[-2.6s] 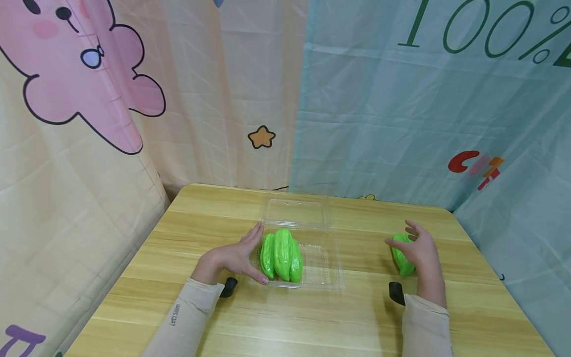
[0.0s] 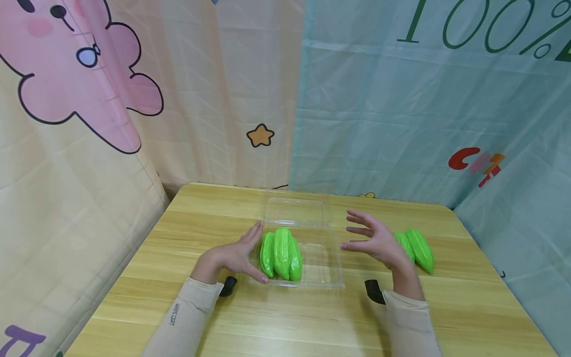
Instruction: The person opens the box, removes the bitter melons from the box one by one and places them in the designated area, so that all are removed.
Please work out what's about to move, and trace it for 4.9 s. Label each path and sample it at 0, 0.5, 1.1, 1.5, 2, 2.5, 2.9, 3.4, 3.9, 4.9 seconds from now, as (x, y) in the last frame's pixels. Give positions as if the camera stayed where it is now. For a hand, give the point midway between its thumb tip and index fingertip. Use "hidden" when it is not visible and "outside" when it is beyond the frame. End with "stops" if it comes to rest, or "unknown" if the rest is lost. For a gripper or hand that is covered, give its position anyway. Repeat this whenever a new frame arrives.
right hand: (344, 229) (337, 232) (324, 237) (315, 240) (307, 243) (299, 250) (296, 254) (292, 257) (288, 259) (296, 253)

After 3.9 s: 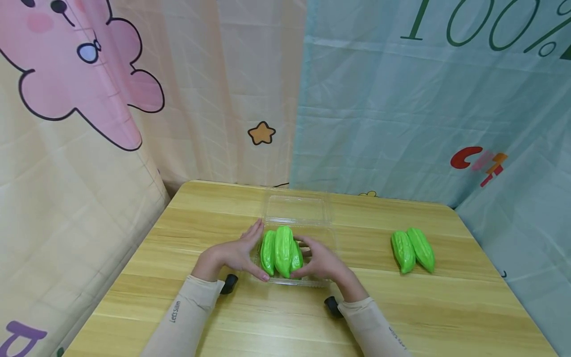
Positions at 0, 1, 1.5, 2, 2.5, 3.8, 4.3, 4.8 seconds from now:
green bitter melon: (297, 256) (302, 252) (307, 247) (311, 242) (318, 237) (346, 233) (355, 234) (364, 236)
right hand: (288, 257) (297, 251) (303, 245) (309, 241) (318, 237) (347, 232) (356, 234) (365, 234)

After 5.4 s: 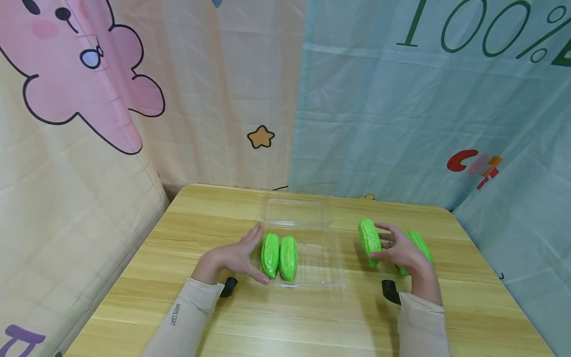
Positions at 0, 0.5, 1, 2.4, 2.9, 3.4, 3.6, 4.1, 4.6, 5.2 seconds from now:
green bitter melon: (370, 242) (379, 248) (384, 251) stops
right hand: (372, 241) (381, 246) (385, 249) (385, 252) (390, 250) (389, 244) (386, 238) (374, 230) (363, 229) (347, 231)

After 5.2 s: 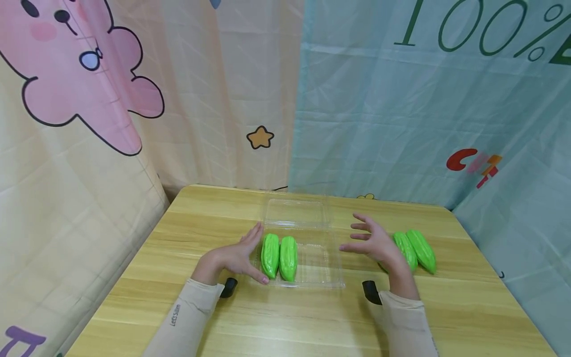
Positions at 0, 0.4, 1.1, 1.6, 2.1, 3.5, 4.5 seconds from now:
right hand: (347, 230) (338, 233) (326, 237) (319, 240) (310, 245) (290, 255) (284, 256)

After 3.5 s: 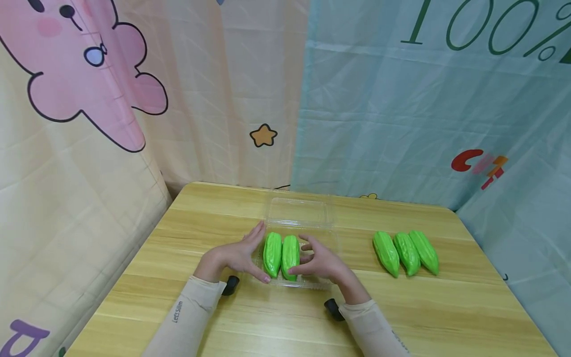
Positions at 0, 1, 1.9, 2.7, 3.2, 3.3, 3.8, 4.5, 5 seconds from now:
green bitter melon: (291, 257) (290, 258) (291, 258) (304, 247) (323, 237) (328, 236) (340, 235) (354, 238) (364, 244)
right hand: (292, 254) (286, 255) (287, 254) (302, 242) (323, 233) (328, 231) (340, 230) (356, 234) (364, 240)

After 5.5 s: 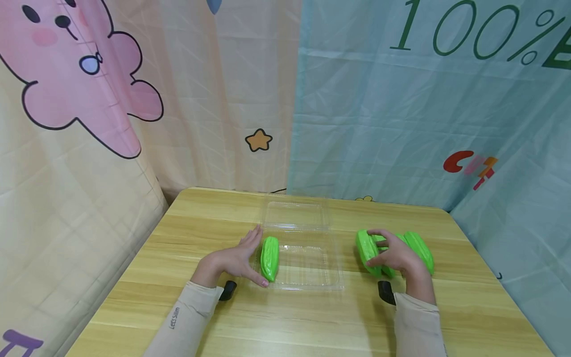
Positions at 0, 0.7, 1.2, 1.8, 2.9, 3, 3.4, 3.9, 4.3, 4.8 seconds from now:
right hand: (366, 249) (371, 251) (375, 251) (373, 252) (345, 233) (341, 234) (328, 238) (312, 244) (303, 250) (295, 256)

